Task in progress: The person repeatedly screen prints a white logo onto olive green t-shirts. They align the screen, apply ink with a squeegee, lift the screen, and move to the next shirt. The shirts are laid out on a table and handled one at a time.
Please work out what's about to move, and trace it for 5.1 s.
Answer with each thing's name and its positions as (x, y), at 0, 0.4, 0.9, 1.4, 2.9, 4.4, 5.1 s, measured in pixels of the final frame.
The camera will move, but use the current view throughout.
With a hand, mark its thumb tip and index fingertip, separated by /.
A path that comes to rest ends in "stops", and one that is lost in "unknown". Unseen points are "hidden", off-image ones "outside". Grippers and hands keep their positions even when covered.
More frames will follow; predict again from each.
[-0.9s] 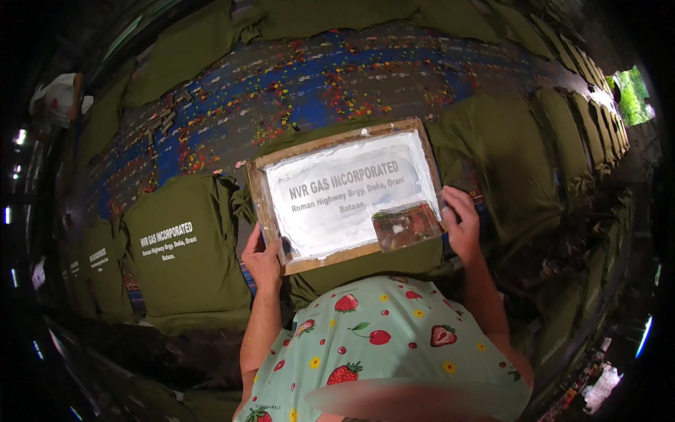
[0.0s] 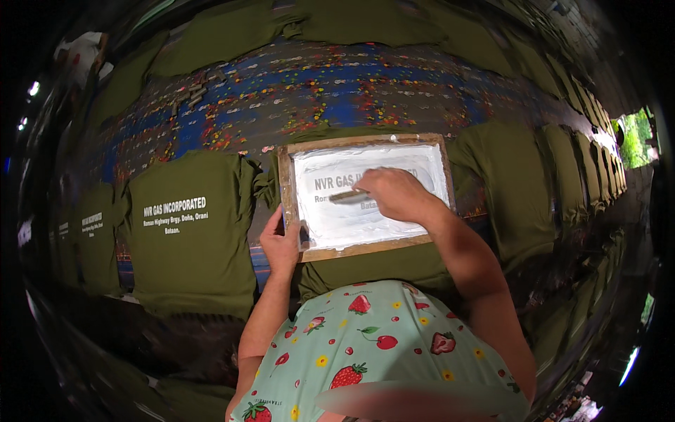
small brown squeegee: (356, 194) (328, 179) (361, 228) (378, 212) (413, 170) (412, 215) (421, 234)
left hand: (294, 223)/(283, 204) (293, 222)/(284, 207) (294, 223)/(282, 205) (313, 259)/(280, 225) (311, 258)/(284, 219) (305, 258)/(280, 219) (309, 248)/(294, 212)
right hand: (382, 194)/(364, 190) (350, 184)/(330, 177) (384, 227)/(362, 220) (396, 220)/(377, 211) (420, 182)/(418, 167) (425, 218)/(414, 213) (432, 282)/(436, 268)

